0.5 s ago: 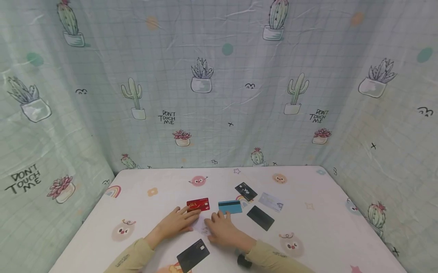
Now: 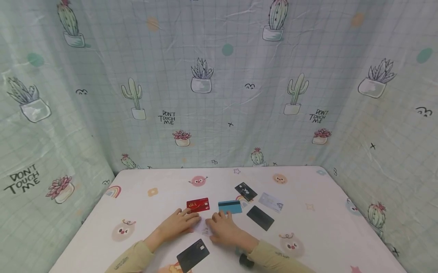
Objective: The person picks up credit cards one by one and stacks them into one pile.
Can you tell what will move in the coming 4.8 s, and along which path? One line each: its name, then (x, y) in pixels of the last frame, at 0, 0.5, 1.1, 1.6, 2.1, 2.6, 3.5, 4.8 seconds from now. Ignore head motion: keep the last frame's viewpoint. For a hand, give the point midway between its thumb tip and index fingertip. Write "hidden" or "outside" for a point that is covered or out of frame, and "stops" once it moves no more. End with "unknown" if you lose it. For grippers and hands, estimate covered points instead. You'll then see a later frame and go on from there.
lilac patterned card: (201, 226) (201, 226) (203, 228) (203, 228) (204, 228) (205, 228) (207, 229) (218, 227)
left hand: (195, 225) (195, 226) (197, 229) (198, 230) (197, 230) (197, 229) (200, 230) (209, 229)
right hand: (206, 231) (206, 231) (207, 231) (209, 232) (210, 231) (209, 231) (211, 232) (222, 227)

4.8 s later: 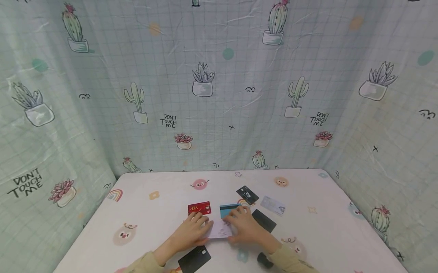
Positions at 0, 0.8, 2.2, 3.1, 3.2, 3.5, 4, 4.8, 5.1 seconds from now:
lilac patterned card: (219, 230) (226, 224) (231, 215) (233, 211) stops
left hand: (210, 233) (216, 230) (222, 218) (224, 214) stops
right hand: (223, 230) (232, 225) (238, 215) (239, 211) stops

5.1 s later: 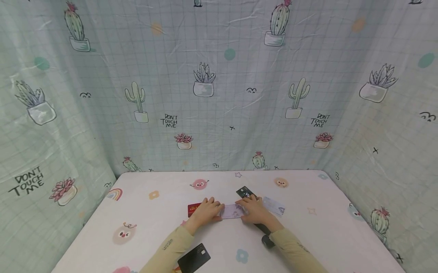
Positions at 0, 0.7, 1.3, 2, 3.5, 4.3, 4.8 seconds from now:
left hand: (222, 214) (222, 215) (222, 214) (222, 214) (221, 214) (222, 224) (221, 232)
right hand: (237, 212) (237, 211) (237, 211) (237, 211) (238, 213) (239, 220) (237, 225)

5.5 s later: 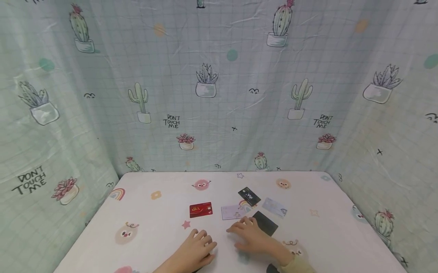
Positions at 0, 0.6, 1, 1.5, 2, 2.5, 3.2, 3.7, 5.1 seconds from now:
left hand: (214, 252) (205, 265) (199, 271) (194, 271) outside outside outside outside (189, 269)
right hand: (229, 239) (220, 251) (215, 254) (205, 260) (202, 263) (203, 267) (203, 265) (203, 264) (202, 261)

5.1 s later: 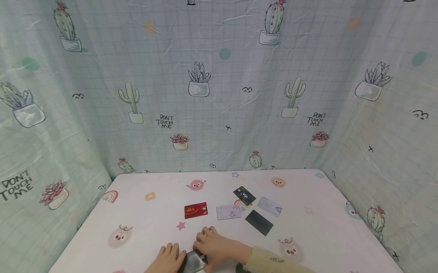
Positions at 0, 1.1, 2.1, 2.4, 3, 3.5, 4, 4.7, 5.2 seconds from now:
plain black card with chip: (193, 262) (194, 262) (196, 261) (199, 257) (208, 247) (216, 240) (223, 232) (226, 224) (228, 219)
left hand: (184, 271) (187, 271) (189, 270) (191, 265) (199, 252) (208, 245) (214, 237) (218, 230) (219, 223)
right hand: (197, 262) (196, 262) (199, 261) (203, 258) (212, 247) (220, 240) (227, 233) (232, 224) (235, 218)

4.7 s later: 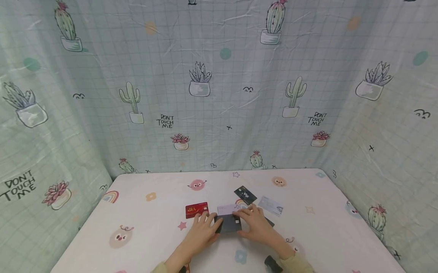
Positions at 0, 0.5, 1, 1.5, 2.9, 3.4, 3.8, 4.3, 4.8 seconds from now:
plain black card with chip: (228, 224) (230, 218) (231, 213) stops
left hand: (219, 230) (221, 223) (221, 216) stops
right hand: (234, 224) (237, 218) (238, 213) stops

